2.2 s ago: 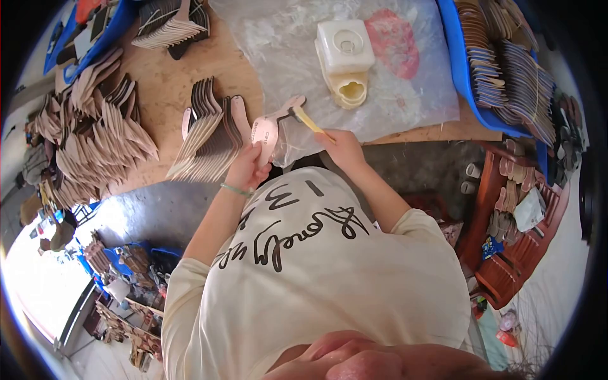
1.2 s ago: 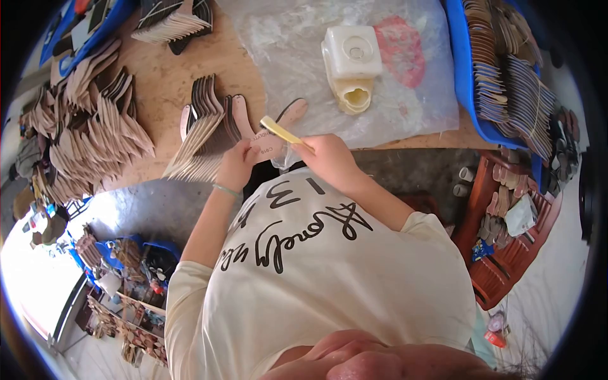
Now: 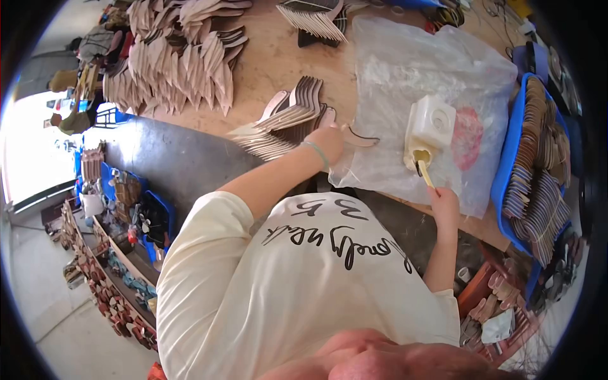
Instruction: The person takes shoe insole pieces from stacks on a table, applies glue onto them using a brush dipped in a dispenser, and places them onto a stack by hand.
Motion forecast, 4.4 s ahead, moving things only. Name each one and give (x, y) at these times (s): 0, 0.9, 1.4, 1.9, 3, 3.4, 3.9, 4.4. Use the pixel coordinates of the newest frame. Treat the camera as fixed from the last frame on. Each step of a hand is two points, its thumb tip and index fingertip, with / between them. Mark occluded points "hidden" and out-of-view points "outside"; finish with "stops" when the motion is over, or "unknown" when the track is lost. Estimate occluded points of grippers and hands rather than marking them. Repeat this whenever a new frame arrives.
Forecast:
yellow-handled glue brush: (426, 176) (368, 168) (373, 168) (389, 145) (459, 144) (450, 146) (436, 154) (430, 160)
pink printed shoe piece: (351, 141) hidden hidden hidden hidden (165, 66) (181, 64) (186, 59)
pink shoe piece with cream tip: (342, 136) (353, 149) (357, 152) (359, 153) (265, 101) (226, 76) (196, 59) (212, 50)
left hand: (335, 150)/(332, 138) (338, 151)/(338, 160) (339, 155)/(340, 166) (339, 155)/(339, 164) (244, 130)/(239, 118) (174, 75)/(164, 71) (192, 85)/(179, 76) (164, 76)/(175, 69)
right hand: (431, 187)/(436, 194) (374, 182)/(379, 190) (376, 183)/(377, 191) (387, 158)/(389, 167) (456, 170)/(448, 167) (447, 172)/(438, 172) (430, 183)/(422, 182) (422, 187)/(416, 184)

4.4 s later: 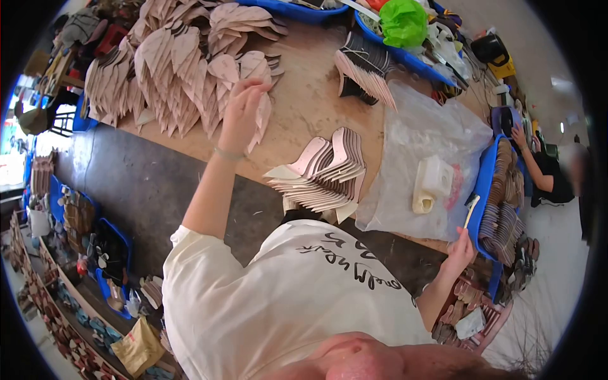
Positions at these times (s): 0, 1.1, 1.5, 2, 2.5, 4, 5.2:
yellow-handled glue brush: (469, 215) (483, 228) (485, 236) (480, 256) (483, 243) (438, 215) (401, 202)
pink printed shoe piece: hidden hidden (353, 176) (353, 176) (353, 176) (403, 171) (389, 193)
left hand: (258, 91)/(268, 88) (489, 217)/(511, 222) (451, 329)/(505, 335) (447, 329)/(483, 355) (478, 321)/(482, 316) (390, 180)/(383, 182) (377, 196)/(377, 202)
right hand: (467, 231)/(458, 229) (479, 244)/(473, 240) (478, 252)/(472, 246) (473, 269)/(467, 263) (471, 260)/(465, 254) (440, 223)/(440, 227) (405, 214)/(403, 214)

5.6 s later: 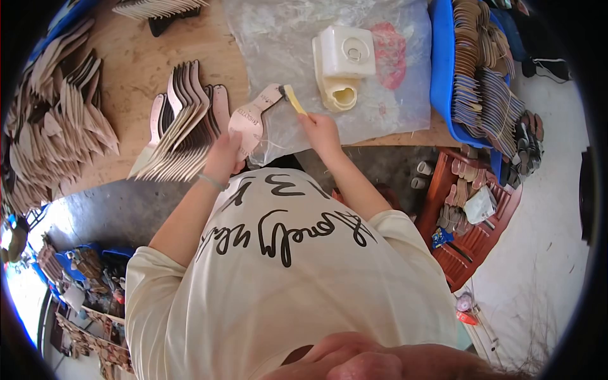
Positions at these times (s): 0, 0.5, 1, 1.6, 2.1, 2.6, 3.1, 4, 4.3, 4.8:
yellow-handled glue brush: (295, 102) (278, 95) (275, 115) (356, 101) (363, 114) (363, 118) (277, 129) (294, 116) (297, 102) (276, 101)
pink printed shoe piece: (251, 119) (255, 120) (257, 120) (256, 112) (245, 97) hidden hidden hidden hidden hidden
pink shoe piece with cream tip: (221, 109) (221, 109) (221, 109) (221, 109) (232, 101) (244, 92) (258, 102) (253, 111) stops
left hand: (238, 133)/(242, 141) (241, 133)/(235, 134) (248, 135)/(238, 139) (259, 145)/(235, 114) (248, 122)/(233, 106) (240, 102)/(228, 103) (247, 105)/(244, 114) (240, 127)/(240, 134) stops
right hand: (301, 117)/(305, 123) (289, 106)/(297, 113) (291, 133)/(302, 138) (363, 112)/(373, 117) (371, 125)/(379, 128) (373, 133)/(377, 137) (296, 143)/(291, 147) (302, 131)/(306, 140) (302, 116)/(307, 124) (287, 116)/(289, 122)

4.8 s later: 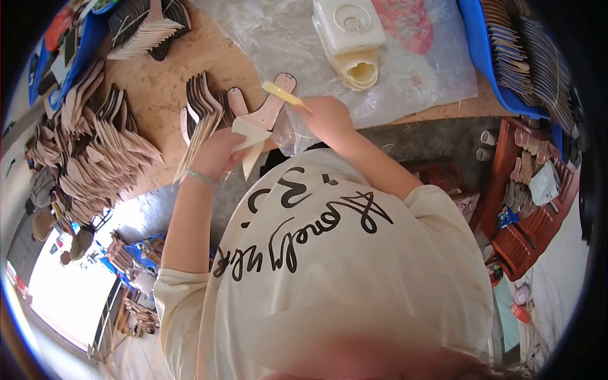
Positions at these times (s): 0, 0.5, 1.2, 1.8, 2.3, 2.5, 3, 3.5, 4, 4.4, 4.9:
yellow-handled glue brush: (283, 95) (257, 125) (317, 91) (332, 102) (289, 128) (282, 130) (281, 128) (293, 117) (385, 114) (378, 93) (374, 80)
pink printed shoe piece: hidden hidden hidden (86, 169) (97, 152) (97, 152) (97, 152) (97, 152) (97, 152) hidden hidden
pink shoe piece with cream tip: (268, 112) (274, 112) (281, 110) (93, 153) (103, 125) (100, 130) (98, 133) (102, 134) (102, 134) hidden hidden
pink printed shoe piece: hidden hidden hidden (177, 144) (177, 144) (177, 144) (177, 144) (177, 144) (183, 139) (178, 156) (287, 134)
left hand: (242, 136)/(246, 142) (256, 142)/(262, 139) (266, 149)/(267, 143) (99, 175)/(99, 175) (111, 138)/(98, 139) (108, 147)/(96, 142) (111, 145)/(113, 146) (203, 148)/(196, 146) (182, 151)/(185, 154) (177, 196)/(177, 183) (282, 158)/(287, 149)
right hand: (297, 109)/(304, 113) (276, 136)/(280, 143) (326, 108)/(333, 115) (345, 132)/(341, 127) (301, 159)/(301, 154) (295, 162)/(295, 156) (295, 161)/(294, 155) (310, 158)/(305, 150) (388, 149)/(380, 145) (392, 107)/(404, 113) (386, 94)/(399, 98)

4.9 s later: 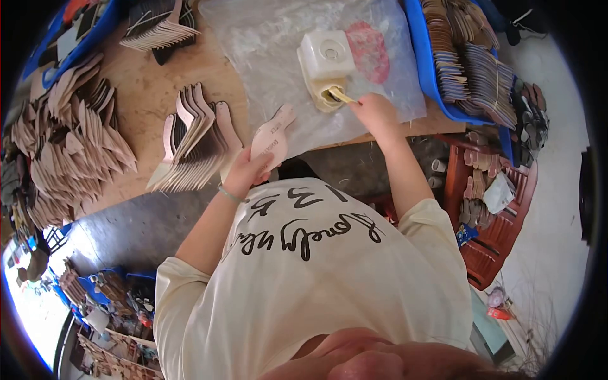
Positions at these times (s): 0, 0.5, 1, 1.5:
yellow-handled glue brush: (344, 98) (345, 120) (295, 131) (310, 115)
left hand: (269, 154)/(272, 149) (261, 141)/(271, 148) (257, 138)/(266, 148) (250, 139)/(257, 148)
right hand: (353, 108)/(363, 112) (353, 130)/(357, 134) (306, 144)/(309, 143) (315, 126)/(321, 135)

